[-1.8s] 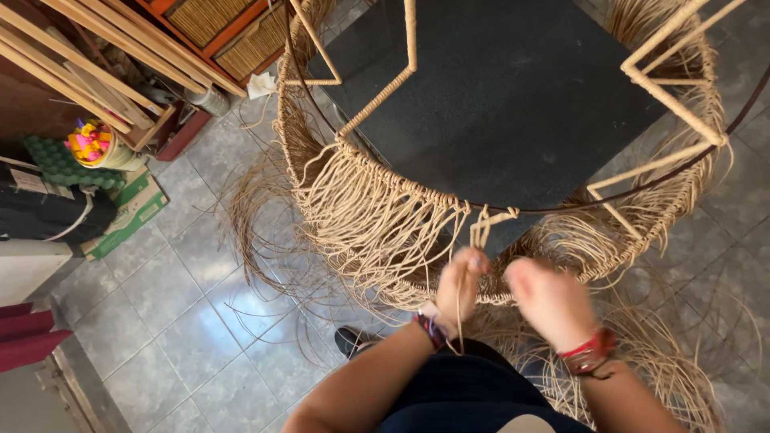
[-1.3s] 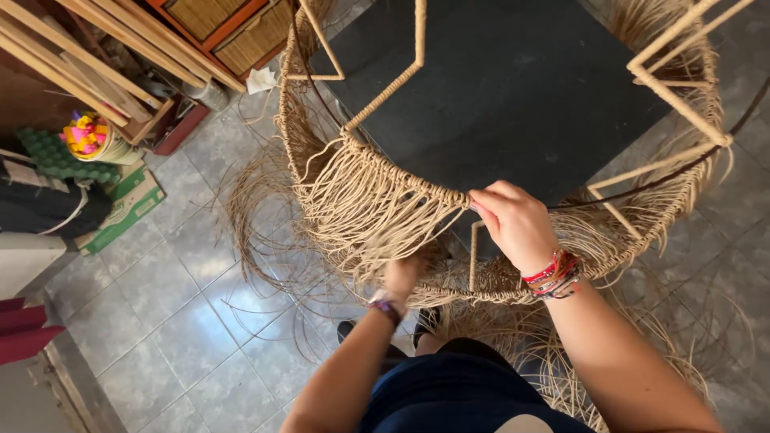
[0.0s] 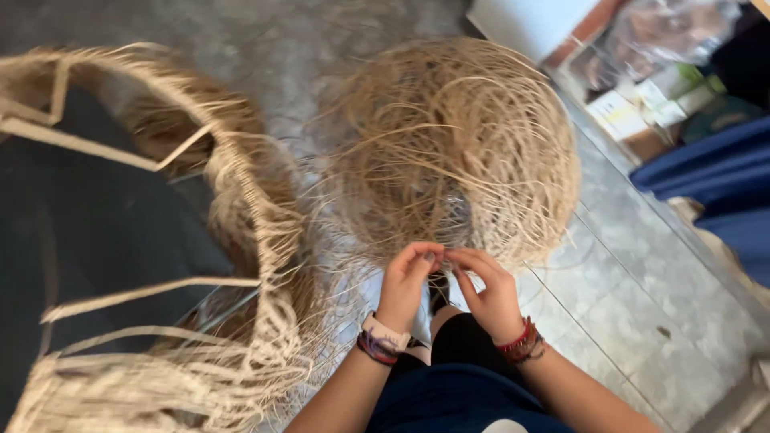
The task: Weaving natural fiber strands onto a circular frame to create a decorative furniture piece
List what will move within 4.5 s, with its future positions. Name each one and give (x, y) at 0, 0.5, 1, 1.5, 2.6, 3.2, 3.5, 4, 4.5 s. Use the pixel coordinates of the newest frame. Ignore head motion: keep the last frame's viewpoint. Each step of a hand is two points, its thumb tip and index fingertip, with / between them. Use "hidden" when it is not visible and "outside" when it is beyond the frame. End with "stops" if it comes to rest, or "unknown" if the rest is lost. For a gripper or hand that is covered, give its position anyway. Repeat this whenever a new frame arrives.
tan fiber strand: hidden hidden hidden (524, 166) (581, 317) (634, 349) (546, 297) (535, 286) (583, 324)
left hand: (429, 255)/(440, 249) (498, 174)/(506, 171) (486, 182)/(496, 184) (494, 182)/(507, 190) (578, 287)/(568, 296) (656, 231)/(664, 232) (576, 218)/(561, 248) (565, 288)/(547, 291) (574, 221)/(576, 229)
right hand: (456, 270)/(446, 255) (532, 179)/(530, 169) (518, 170)/(521, 160) (518, 169)/(518, 172) (570, 226)/(576, 250) (605, 270)/(621, 289) (618, 247)/(552, 243) (543, 216)/(538, 217) (548, 255)/(557, 267)

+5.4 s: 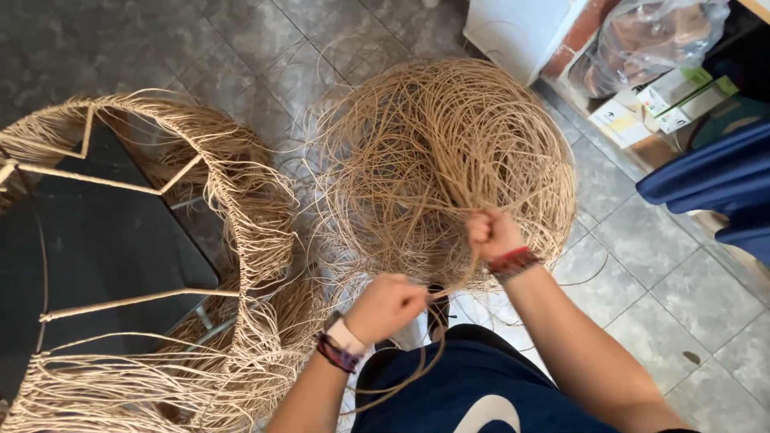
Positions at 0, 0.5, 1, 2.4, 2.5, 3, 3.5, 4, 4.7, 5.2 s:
tan fiber strand: (448, 291) (480, 307) (453, 217) (413, 207) (422, 200) (424, 217) (420, 232) (397, 250) (394, 233) (385, 226)
left hand: (430, 300)/(423, 308) (481, 248)/(479, 259) (454, 234)/(451, 242) (360, 226)/(358, 204) (379, 216)/(365, 177) (389, 228)/(392, 234) (426, 250)/(421, 234) (368, 242)/(380, 237) (358, 240)/(360, 244) (334, 236)/(347, 245)
right hand: (479, 210)/(489, 220) (464, 259)/(461, 266) (456, 244)/(445, 216) (458, 218)/(467, 232) (450, 222)/(463, 235) (456, 219)/(462, 234) (423, 236)/(434, 243) (432, 250)/(441, 253) (433, 233)/(438, 241) (463, 201)/(463, 198)

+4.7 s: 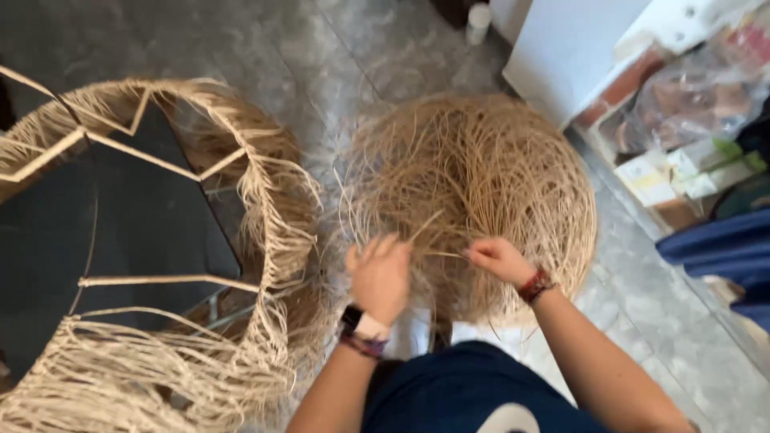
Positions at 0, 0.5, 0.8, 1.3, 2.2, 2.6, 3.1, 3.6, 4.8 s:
tan fiber strand: (436, 253) (433, 244) (449, 270) (450, 245) (404, 262) (366, 323) (258, 426) outside (133, 382)
left hand: (407, 254)/(406, 258) (388, 246)/(398, 257) (403, 304)/(394, 316) (415, 251)/(425, 226) (344, 259)/(368, 266) (325, 356)/(326, 352) outside outside (130, 399)/(109, 370)
right hand: (469, 260)/(472, 268) (508, 233)/(509, 230) (525, 212)/(518, 206) (465, 249)/(452, 253) (465, 274)/(458, 282) (403, 317)/(402, 312) (280, 419)/(285, 413) (239, 425)/(244, 424) (140, 355)/(151, 362)

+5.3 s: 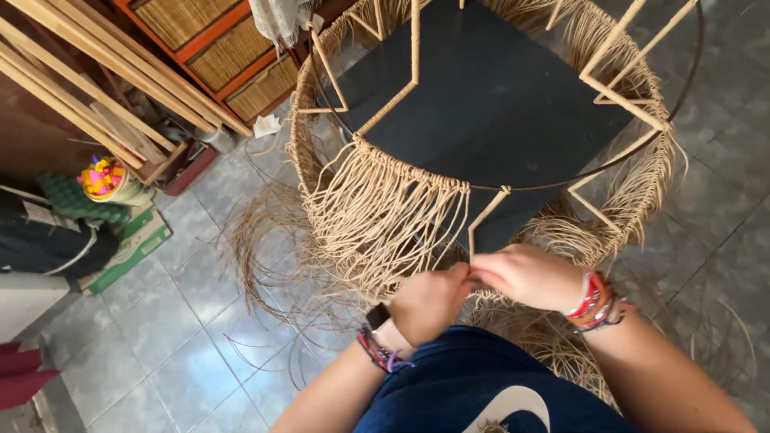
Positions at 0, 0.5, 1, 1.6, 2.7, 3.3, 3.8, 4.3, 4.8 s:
tan fiber strand: (472, 274) (460, 248) (491, 209) (477, 209) (478, 219) (470, 225) (472, 223) (471, 223) (463, 230)
left hand: (464, 291)/(457, 282) (411, 264)/(411, 266) (463, 252)/(485, 237) (476, 223)/(475, 227) (482, 259)/(478, 257) (485, 236)/(488, 244) (482, 258)/(483, 282) (483, 327)/(477, 340) (460, 313)/(456, 326)
right hand: (486, 275)/(464, 264) (519, 249)/(504, 246) (530, 197)/(514, 193) (475, 213)/(479, 167) (488, 232)/(480, 231) (489, 221)/(482, 221) (483, 223)/(478, 225) (477, 222)/(473, 224) (475, 225)/(470, 225)

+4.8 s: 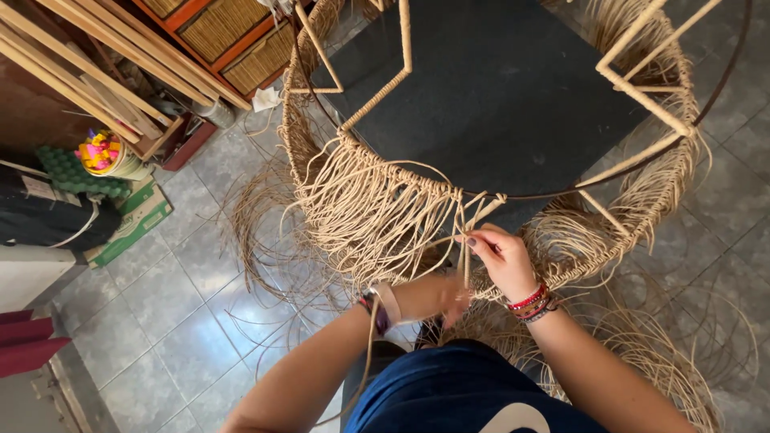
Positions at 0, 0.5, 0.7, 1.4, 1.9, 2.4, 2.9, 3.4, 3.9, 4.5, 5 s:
tan fiber strand: (455, 241) (454, 240) (453, 236) (455, 239) (451, 243) (468, 208) (468, 210) (463, 229) (447, 223) hidden hidden
left hand: (447, 326)/(443, 338) (449, 318)/(448, 326) (453, 291)/(452, 303) (449, 285)/(435, 288) (456, 248)/(457, 243) (444, 160)/(462, 175) (428, 111)/(438, 139) (457, 240)/(479, 246) (449, 250)/(462, 253) (424, 329)/(441, 321) outside
right hand: (467, 239)/(461, 238) (464, 237)/(459, 235) (462, 235)/(455, 232) (460, 231)/(452, 229) (458, 249)/(449, 248) (486, 236)/(477, 229) (481, 252)/(470, 252) (465, 284)/(456, 281) (469, 198)/(467, 192) (492, 340)/(492, 323) outside

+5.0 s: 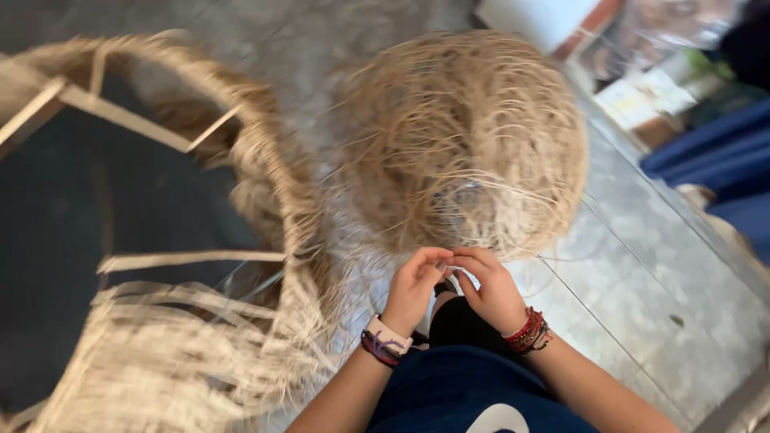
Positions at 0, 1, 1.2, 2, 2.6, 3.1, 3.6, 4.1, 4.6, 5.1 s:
tan fiber strand: hidden hidden (548, 138) (640, 203) (654, 272) (694, 237) (608, 224) (609, 227) (608, 221) (708, 235)
left hand: (438, 265)/(449, 251) (512, 192)/(518, 191) (522, 195)/(534, 198) (650, 209)/(647, 227) (614, 205)/(629, 235) (724, 155)/(743, 171) (613, 231)/(608, 244) (594, 251)/(590, 265) (617, 234)/(607, 235) (679, 234)/(674, 235)
right hand: (455, 272)/(445, 262) (538, 132)/(544, 122) (549, 141)/(546, 132) (637, 185)/(591, 196) (650, 216)/(656, 240) (728, 240)/(664, 249) (609, 214)/(590, 217) (629, 180)/(631, 183) (608, 205)/(599, 209) (742, 243)/(740, 260)

